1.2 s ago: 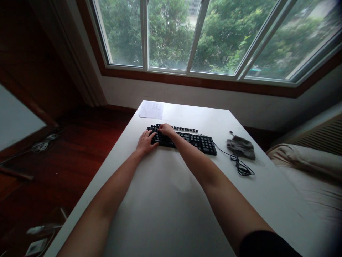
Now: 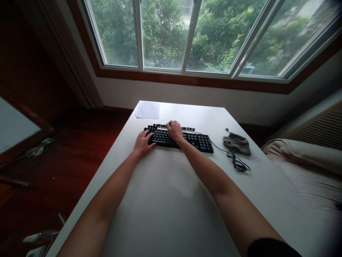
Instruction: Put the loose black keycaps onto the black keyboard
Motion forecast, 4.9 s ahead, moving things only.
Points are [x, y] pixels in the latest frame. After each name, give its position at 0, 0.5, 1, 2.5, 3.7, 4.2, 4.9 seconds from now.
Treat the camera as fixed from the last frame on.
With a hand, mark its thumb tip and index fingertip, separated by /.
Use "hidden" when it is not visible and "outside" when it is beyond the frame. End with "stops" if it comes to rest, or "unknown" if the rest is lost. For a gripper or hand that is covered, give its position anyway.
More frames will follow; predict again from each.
black wired keyboard: [179, 140] [180, 140] [181, 140] [184, 147] stops
black keycap: hidden hidden hidden [159, 127] [160, 136] stops
left hand: [155, 143]/[152, 133] [150, 137]/[147, 131] [151, 137]/[147, 132] [159, 129]/[160, 127] [160, 137]/[161, 137] stops
right hand: [168, 124]/[168, 126] [211, 136]/[211, 136] [216, 137]/[215, 138] [220, 148]/[219, 147] stops

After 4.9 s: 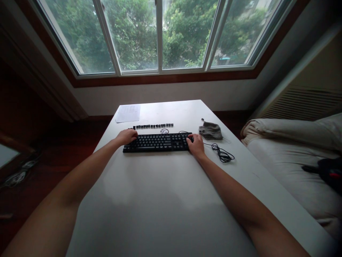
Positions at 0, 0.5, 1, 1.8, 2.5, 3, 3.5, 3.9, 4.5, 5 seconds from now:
black keycap: hidden hidden hidden hidden [133, 128] [132, 129] [132, 137] [132, 137] hidden hidden
left hand: [135, 138]/[136, 137] [138, 133]/[137, 134] [138, 132]/[137, 134] [136, 131]/[136, 132] [134, 130]/[135, 128] [134, 130]/[134, 129] [133, 138]/[134, 137] [133, 138]/[134, 138] [135, 133]/[134, 135] [136, 133]/[135, 136]

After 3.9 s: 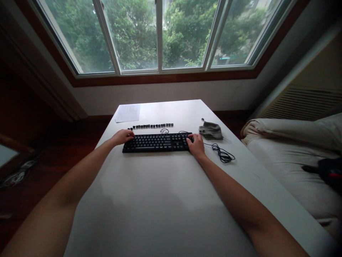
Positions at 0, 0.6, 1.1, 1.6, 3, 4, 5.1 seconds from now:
black keycap: [129, 129] hidden hidden [130, 130] [129, 136] stops
left hand: [133, 138]/[134, 138] [135, 132]/[134, 134] [136, 133]/[134, 136] [132, 130]/[132, 129] [130, 138]/[131, 138] stops

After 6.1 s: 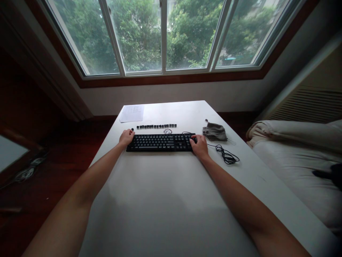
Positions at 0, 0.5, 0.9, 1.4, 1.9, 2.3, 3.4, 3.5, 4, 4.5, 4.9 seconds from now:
black keycap: [133, 129] hidden hidden hidden [132, 131] [128, 130] [130, 135] stops

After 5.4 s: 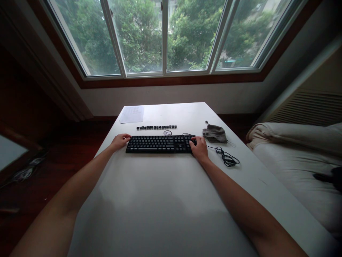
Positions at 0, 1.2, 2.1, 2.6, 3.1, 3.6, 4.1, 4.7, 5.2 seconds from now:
black keycap: [138, 128] [138, 128] [138, 128] [133, 130] [131, 135] [131, 135] [131, 136] [131, 137] hidden
left hand: [131, 139]/[132, 138] [135, 137]/[130, 141] [138, 129]/[139, 127] [132, 130]/[133, 130] [132, 135]/[132, 136] stops

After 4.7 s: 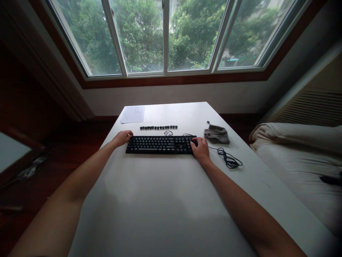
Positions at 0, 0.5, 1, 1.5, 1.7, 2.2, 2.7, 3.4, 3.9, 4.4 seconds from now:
black keycap: [141, 128] [141, 128] [141, 128] [141, 128] [141, 128] [141, 128] [141, 128] [140, 128] [138, 134] [137, 135]
left hand: [132, 136]/[133, 136] [133, 135]/[133, 137] [134, 135]/[133, 136] [133, 140]/[133, 135] [135, 143]/[135, 137] [139, 150]/[135, 138] [137, 149]/[134, 139] stops
right hand: [192, 142]/[193, 140] [192, 142]/[193, 140] [192, 142]/[192, 140] [189, 143]/[190, 139] [189, 141]/[189, 138] [165, 138]/[164, 137] [140, 131]/[139, 128] [138, 128]/[137, 127] [136, 134]/[135, 133] [135, 135]/[135, 135]

